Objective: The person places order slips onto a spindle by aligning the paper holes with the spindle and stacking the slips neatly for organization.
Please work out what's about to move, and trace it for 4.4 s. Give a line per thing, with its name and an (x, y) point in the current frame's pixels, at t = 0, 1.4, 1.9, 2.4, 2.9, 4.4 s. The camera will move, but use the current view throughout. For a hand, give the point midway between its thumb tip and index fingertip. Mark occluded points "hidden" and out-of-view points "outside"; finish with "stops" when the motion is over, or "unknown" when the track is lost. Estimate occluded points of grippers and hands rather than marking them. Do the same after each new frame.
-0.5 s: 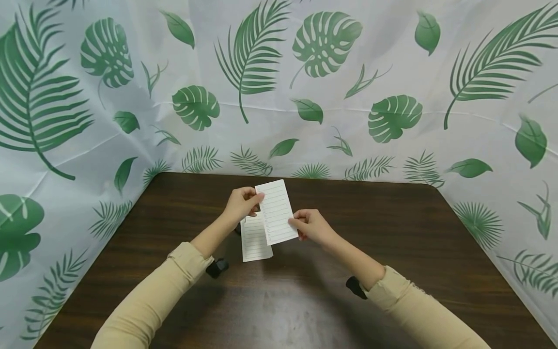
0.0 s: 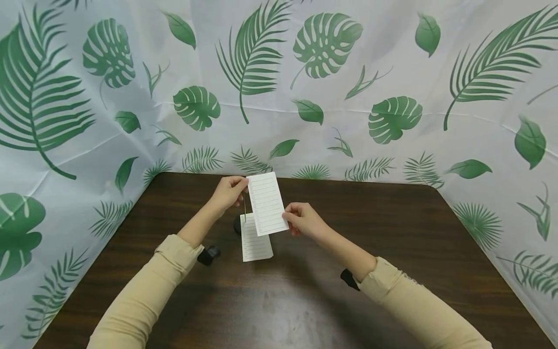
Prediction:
white lined order slip: (267, 204) (255, 209) (254, 210) (254, 217) (255, 224) (256, 235)
left hand: (260, 183) (254, 190) (252, 190) (253, 197) (253, 205) (253, 216)
right hand: (292, 218) (279, 223) (277, 226) (278, 231) (277, 237) (281, 248)

